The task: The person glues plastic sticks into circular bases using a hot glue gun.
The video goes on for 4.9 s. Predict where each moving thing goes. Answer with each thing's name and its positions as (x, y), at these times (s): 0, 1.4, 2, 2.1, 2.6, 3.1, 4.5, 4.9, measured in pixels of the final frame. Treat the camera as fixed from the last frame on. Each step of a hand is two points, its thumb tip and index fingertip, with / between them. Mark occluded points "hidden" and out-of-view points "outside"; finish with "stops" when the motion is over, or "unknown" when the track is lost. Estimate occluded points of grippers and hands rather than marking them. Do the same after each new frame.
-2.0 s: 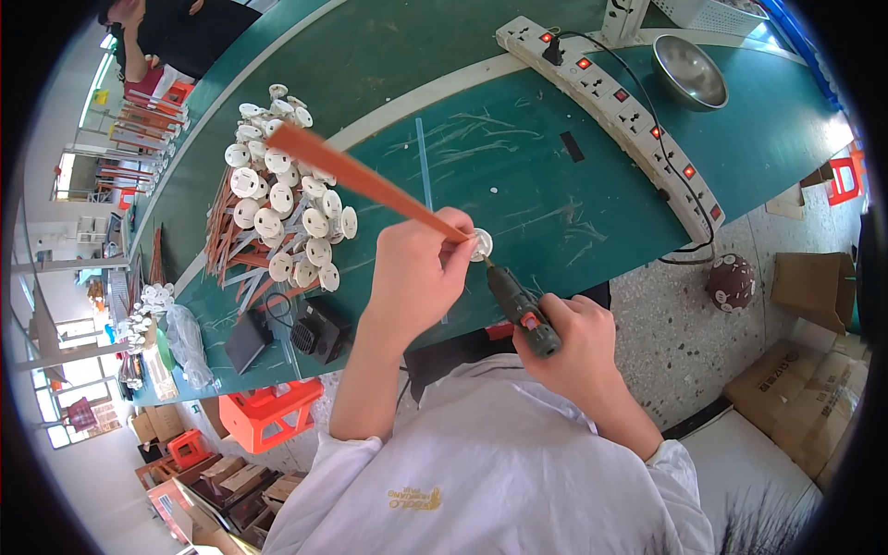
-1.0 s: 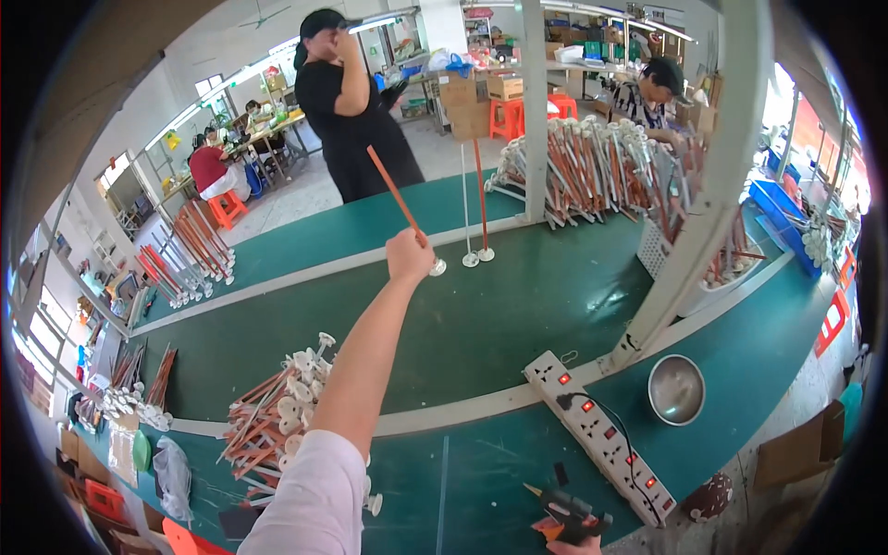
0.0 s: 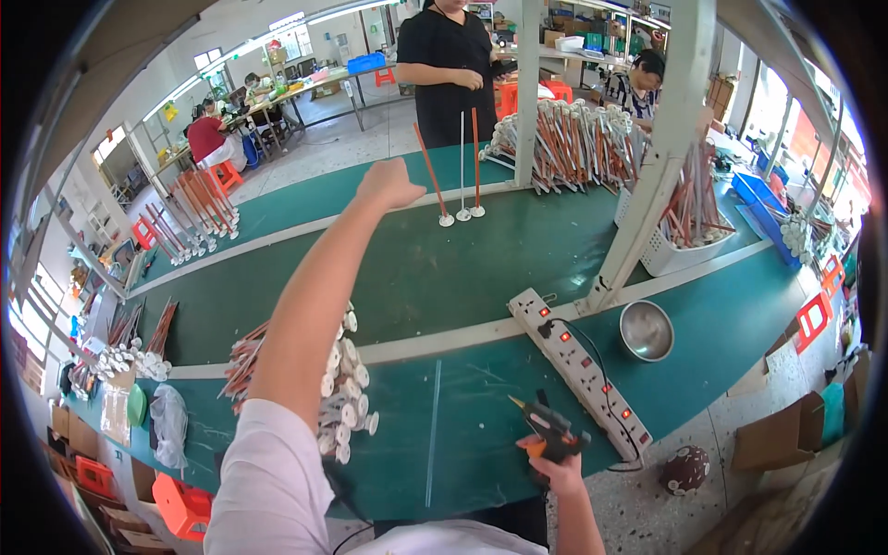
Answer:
dark hot glue gun: (552, 427) (559, 420) (559, 389) (561, 391) (557, 401) (562, 399) (570, 420) (565, 413)
translucent glue stick: (433, 433) (445, 370) (515, 461) (516, 460) (480, 533) (508, 475) (609, 485) (621, 466)
left hand: (419, 198)/(397, 185) (438, 384)/(429, 381) (495, 476)/(513, 480) (495, 474)/(514, 479) (487, 476)/(511, 490) (501, 490)/(521, 481) (461, 541)/(452, 535) (269, 376)/(268, 359)
right hand: (527, 463)/(535, 422) (533, 451)/(535, 413) (536, 420)/(560, 387) (534, 423)/(557, 390) (531, 431)/(562, 405) (544, 416)/(575, 395) (554, 443)/(548, 425) (555, 434)/(555, 424)

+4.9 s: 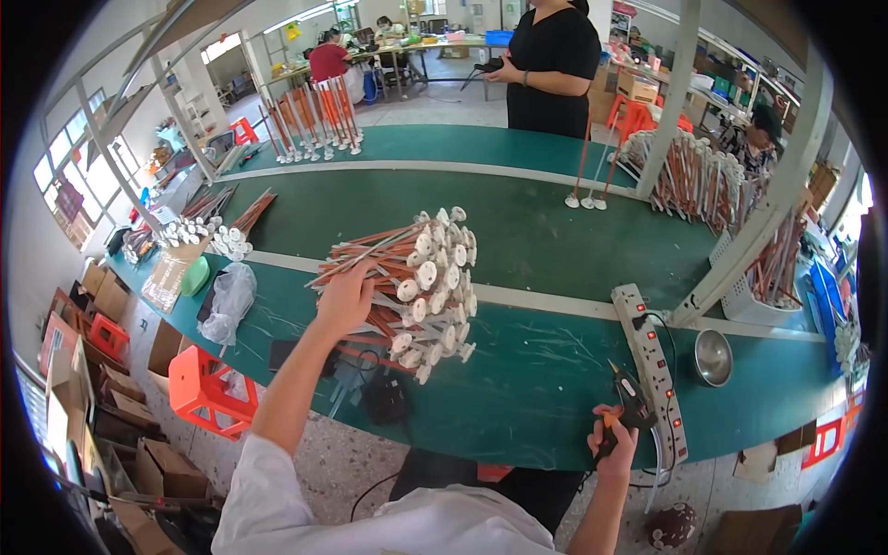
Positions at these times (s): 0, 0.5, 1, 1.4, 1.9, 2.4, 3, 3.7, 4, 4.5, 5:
dark hot glue gun: (629, 402) (626, 400) (614, 400) (622, 402) (576, 483) (537, 495) (523, 489) stops
translucent glue stick: (656, 469) (656, 462) (653, 451) (649, 455) (591, 547) outside outside outside stops
orange-backed LED strip with round white base: hidden hidden (387, 215) (497, 334) (498, 380) (514, 366) (484, 377) (483, 377) (487, 376) (491, 375) (495, 382)
left hand: (372, 281)/(376, 266) (409, 237)/(412, 229) (386, 205)/(388, 195) (520, 374)/(525, 344) (530, 407)/(533, 403) (542, 424)/(542, 419) (535, 428)/(535, 423) (536, 430)/(537, 425) (538, 430)/(538, 425) stops
right hand: (614, 420)/(616, 411) (615, 417)/(615, 408) (597, 409)/(593, 403) (604, 413)/(603, 406) (553, 485)/(557, 479) (528, 502)/(537, 494) (513, 501)/(530, 487) stops

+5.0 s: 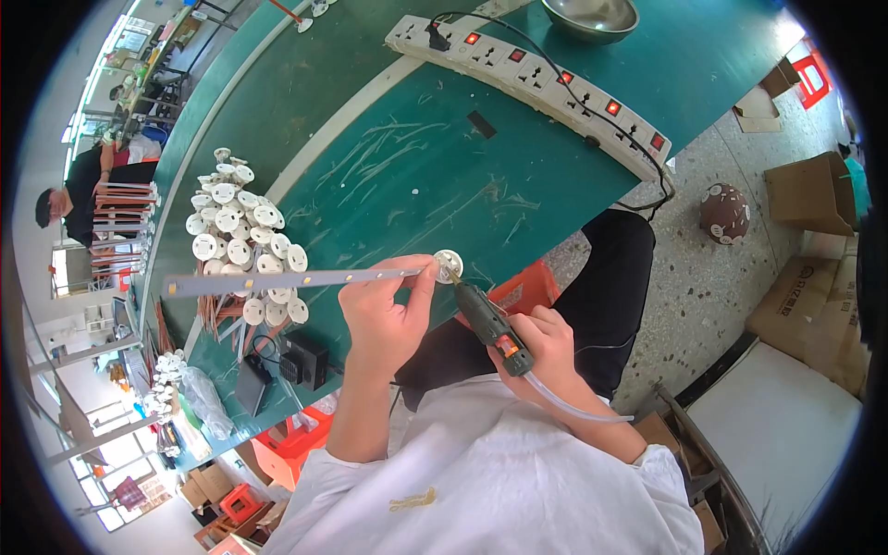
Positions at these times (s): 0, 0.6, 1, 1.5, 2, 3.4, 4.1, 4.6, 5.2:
dark hot glue gun: (493, 327) (489, 321) (497, 331) (491, 332) (493, 333) (500, 334) (555, 168) (512, 183) (511, 179)
translucent glue stick: (574, 409) (583, 403) (581, 413) (573, 422) (574, 425) (576, 422) (665, 260) (601, 190) (595, 186)
orange-backed LED strip with round white base: (316, 279) (336, 301) (314, 285) (309, 281) (307, 271) (308, 270) (113, 146) (220, 32) (244, 16)
left hand: (430, 265)/(425, 259) (420, 280)/(429, 265) (427, 272)/(426, 268) (433, 273)/(434, 267) (432, 270)/(433, 265) (431, 273)/(432, 267) (231, 127)/(228, 123) (254, 42)/(254, 47) (279, 41)/(264, 54)
right hand: (499, 344)/(506, 332) (489, 344)/(499, 334) (494, 347)/(498, 329) (497, 354)/(504, 340) (499, 353)/(507, 343) (501, 353)/(509, 343) (531, 224)/(528, 185) (528, 186)/(487, 184) (502, 240)/(485, 169)

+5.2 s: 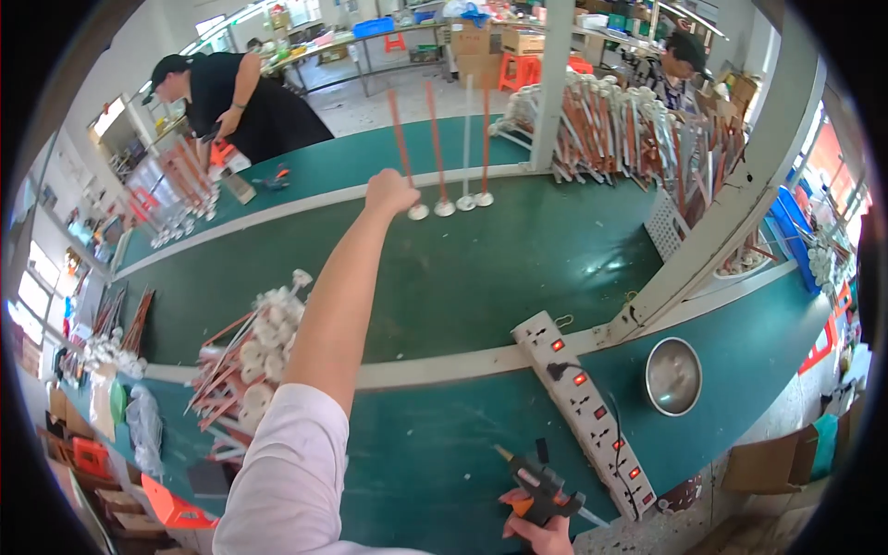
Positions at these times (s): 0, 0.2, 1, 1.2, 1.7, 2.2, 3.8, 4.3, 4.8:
dark hot glue gun: (541, 488) (538, 478) (545, 466) (549, 465) (541, 471) (498, 554) (456, 554) stops
translucent glue stick: (594, 518) (605, 510) (599, 518) (602, 519) (595, 524) outside outside stops
orange-backed LED strip with round white base: hidden hidden hidden hidden (210, 369) (332, 482) (340, 513) (343, 505) (346, 507)
left hand: (417, 196)/(396, 193) (355, 219)/(338, 209) (231, 363)/(228, 351) (220, 357)/(222, 350) (195, 339)/(180, 341) (393, 504)/(383, 500) (435, 521)/(428, 520) stops
right hand: (511, 523)/(528, 475) (516, 518)/(524, 469) (522, 490)/(529, 461) (529, 485)/(527, 468) (517, 491)/(515, 478) outside outside stops

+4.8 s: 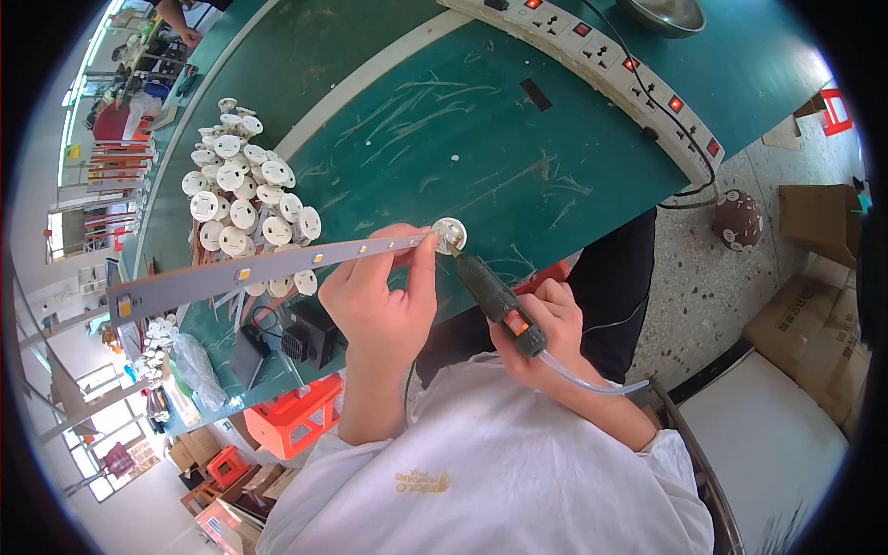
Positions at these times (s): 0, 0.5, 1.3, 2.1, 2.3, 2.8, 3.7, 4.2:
translucent glue stick: (591, 386) (587, 384) (600, 371) (585, 375) (583, 380) (579, 382) (571, 390) (571, 390)
orange-backed LED strip with round white base: (298, 259) (302, 250) (321, 273) (280, 230) (279, 232) (282, 232) (286, 229) hidden
left hand: (430, 236)/(417, 238) (430, 234)/(416, 235) (418, 245)/(430, 222) (408, 228)/(401, 225) stops

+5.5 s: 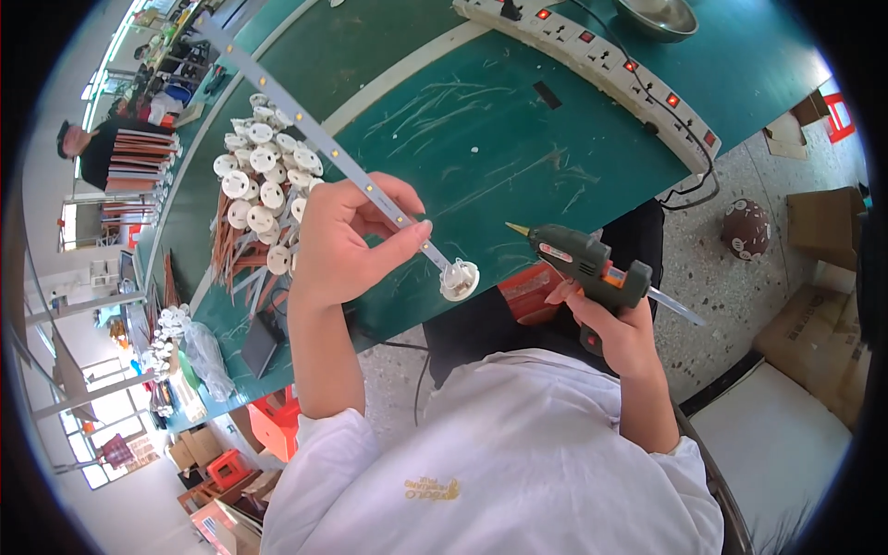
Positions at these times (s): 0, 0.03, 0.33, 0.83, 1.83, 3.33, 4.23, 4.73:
dark hot glue gun: (588, 268) (587, 269) (576, 277) (576, 264) (582, 271) (524, 291) (496, 302) (564, 227)
translucent glue stick: (676, 307) (673, 307) (667, 314) (666, 309) (670, 326) (622, 353) (608, 368) (655, 280)
orange-backed LED strip with round white base: (337, 155) (338, 157) (332, 154) (316, 199) (350, 158) (323, 215) (321, 251) (322, 210)
left hand: (422, 225)/(415, 210) (421, 226)/(415, 212) (423, 221)/(414, 209) (431, 226)/(419, 221) (430, 211)/(417, 204) (435, 225)/(423, 223) (434, 233)/(425, 231) (409, 213)/(392, 201)
right hand: (572, 301)/(563, 296) (573, 303)/(564, 298) (565, 306)/(553, 296) (560, 295)/(553, 279) (564, 309)/(558, 286) (517, 314)/(523, 296) (505, 327)/(507, 296) (544, 267)/(544, 242)

